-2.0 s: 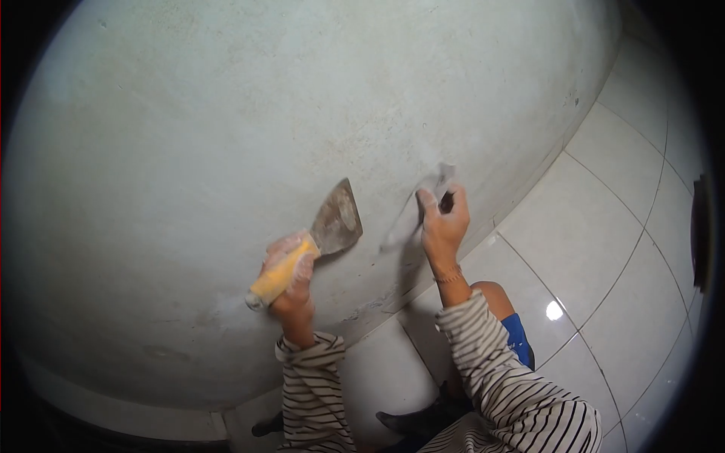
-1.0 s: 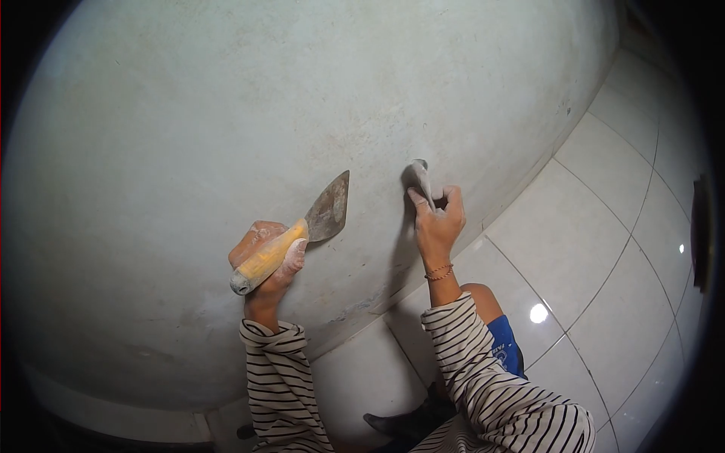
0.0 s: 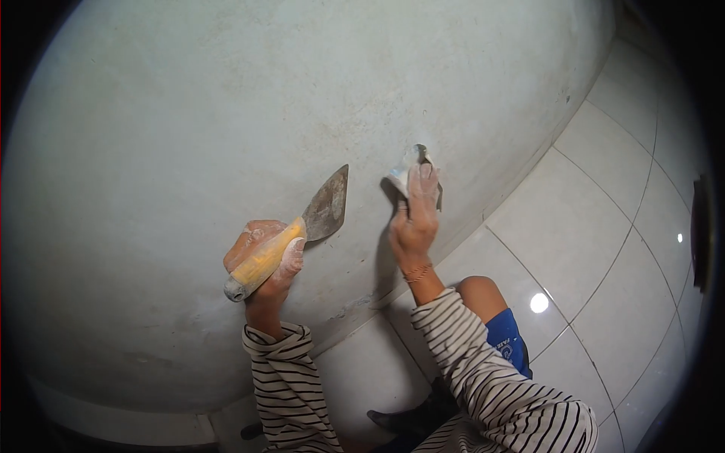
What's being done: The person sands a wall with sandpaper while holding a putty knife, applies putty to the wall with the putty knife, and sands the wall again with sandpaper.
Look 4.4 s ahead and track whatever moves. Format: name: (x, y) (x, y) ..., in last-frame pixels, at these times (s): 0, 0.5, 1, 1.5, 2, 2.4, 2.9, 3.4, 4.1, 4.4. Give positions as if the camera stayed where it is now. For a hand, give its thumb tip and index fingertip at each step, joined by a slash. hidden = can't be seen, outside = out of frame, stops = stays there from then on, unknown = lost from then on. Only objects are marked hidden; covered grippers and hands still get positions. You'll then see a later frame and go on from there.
putty knife with yellow handle: (307, 224) (309, 229) (302, 234) (301, 238) (281, 246) (274, 246) (277, 250) (279, 241) (272, 246) (278, 241)
folded sheet of sandpaper: (415, 177) (392, 170) (378, 153) (377, 139) (362, 134) (385, 178) (387, 184) (336, 124) (361, 123) (375, 139)
left hand: (303, 243)/(294, 236) (303, 244)/(293, 241) (297, 253)/(288, 247) (289, 260)/(274, 242) (267, 270)/(252, 256) (262, 267)/(249, 252) (263, 267)/(248, 250) (267, 267)/(253, 253) (260, 262)/(249, 248) (263, 262)/(251, 248)
right hand: (408, 199)/(413, 167) (371, 205)/(382, 171) (336, 205)/(355, 149) (342, 183)/(348, 137) (331, 186)/(331, 137) (344, 210)/(363, 166) (339, 225)/(351, 189) (298, 166)/(298, 128) (335, 160)/(326, 132) (350, 161)/(337, 137)

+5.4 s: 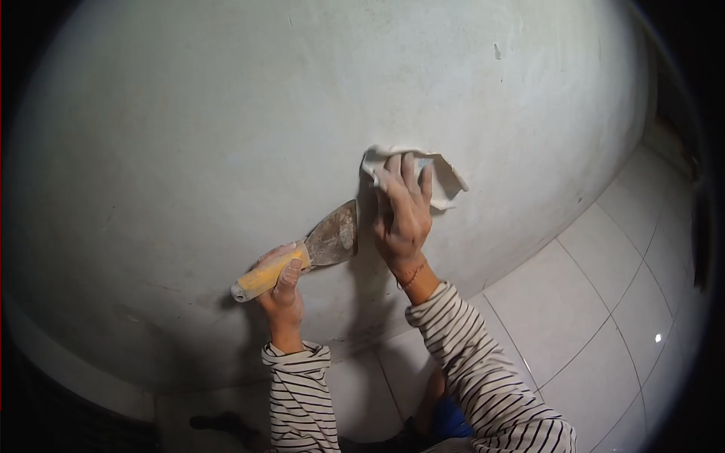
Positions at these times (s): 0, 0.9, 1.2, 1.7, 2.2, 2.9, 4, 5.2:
putty knife with yellow handle: (312, 249) (317, 249) (318, 250) (325, 251) (318, 258) (322, 260) (361, 251) (349, 261)
folded sheet of sandpaper: (416, 177) (409, 187) (430, 229) (422, 192) (410, 242) (404, 230) (421, 277) (413, 272)
left hand: (294, 264)/(283, 247) (300, 261)/(289, 244) (303, 264)/(294, 246) (306, 262)/(298, 243) (300, 267)/(291, 249) (307, 269)/(298, 254) (345, 262)/(340, 246) (335, 270)/(326, 254)
right hand: (388, 193)/(383, 174) (389, 208)/(393, 183) (411, 244)/(413, 218) (394, 214)/(400, 180) (392, 260)/(394, 235) (379, 245)/(382, 219) (398, 279)/(410, 259) (397, 273)/(407, 249)

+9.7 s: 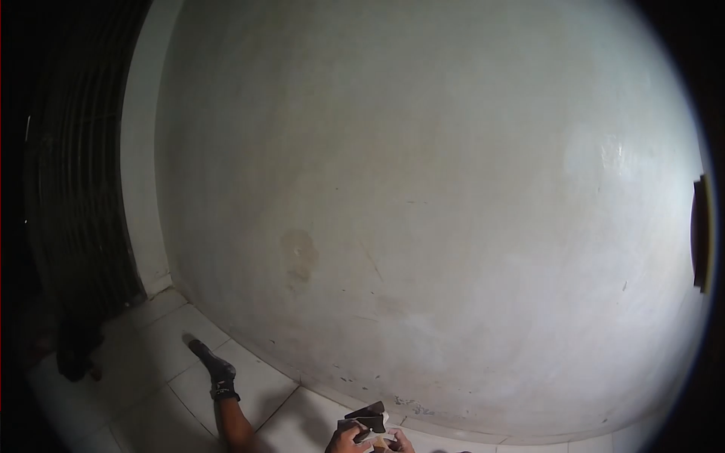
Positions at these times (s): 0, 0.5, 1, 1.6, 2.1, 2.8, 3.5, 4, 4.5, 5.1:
putty knife with yellow handle: (372, 421) (359, 424) (346, 420) (424, 426) (462, 440) (441, 452) (446, 431) (449, 434) (475, 422) (469, 426)
folded sheet of sandpaper: (352, 428) (331, 427) (323, 422) (360, 391) (431, 351) (451, 350) (414, 406) (418, 401) (442, 399) (454, 399)
left hand: (376, 440)/(366, 431) (366, 442)/(354, 433) (348, 437)/(351, 420) (370, 400)/(365, 397) (442, 359)/(452, 332) (462, 373)/(468, 343) (417, 414)/(435, 392) (420, 406)/(430, 384) (437, 402)/(449, 383) (454, 399)/(464, 377)
right hand: (378, 444)/(384, 432) (365, 445)/(369, 430) (351, 443)/(352, 430) (423, 443)/(437, 421) outside/(459, 434) outside/(451, 443) (438, 429)/(462, 423) (443, 431)/(463, 427) (468, 427)/(487, 415) (463, 427)/(484, 420)

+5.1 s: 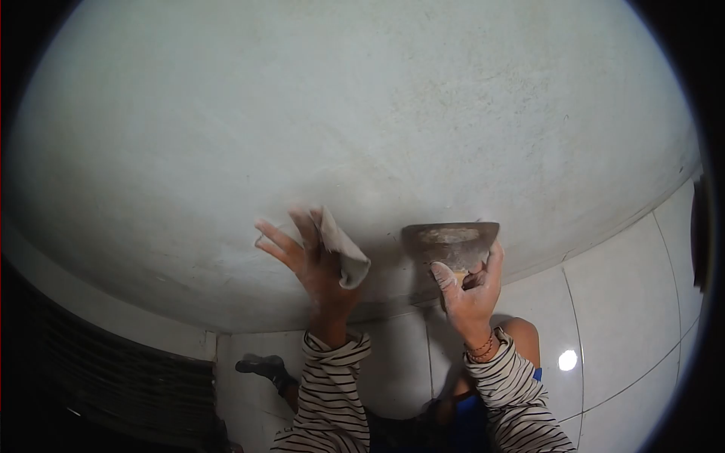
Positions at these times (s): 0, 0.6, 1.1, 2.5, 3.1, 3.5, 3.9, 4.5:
putty knife with yellow handle: (453, 258) (406, 265) (402, 272) (407, 276) stops
folded sheet of sandpaper: (341, 248) (360, 284) (348, 268) (350, 272) (359, 278) stops
left hand: (355, 243)/(312, 206) (366, 284)/(352, 251) (382, 267)/(374, 257) (385, 264)/(371, 254) (389, 270)/(378, 261) stops
right hand: (435, 269)/(479, 227) (396, 268)/(417, 254) (395, 274)/(419, 254) (398, 278)/(425, 256) stops

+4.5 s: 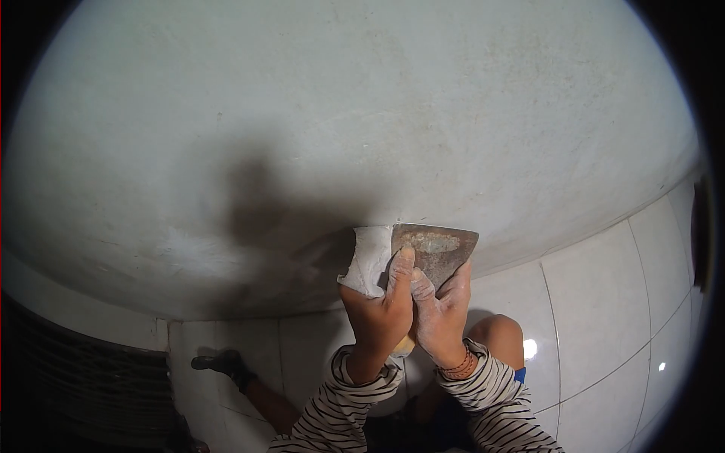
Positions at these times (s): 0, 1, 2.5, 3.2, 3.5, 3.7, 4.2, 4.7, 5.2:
folded sheet of sandpaper: (368, 260) (359, 256) (383, 257) (382, 256) (381, 256) (376, 253) (381, 253) (378, 256) (384, 254)
left hand: (412, 255)/(396, 243) (404, 247)/(390, 239) (419, 255)/(410, 244) (417, 248)/(410, 243) (419, 253)/(406, 242) (415, 245)/(407, 241) (418, 249)/(409, 243) (416, 246)/(409, 242) (422, 247)/(413, 235)

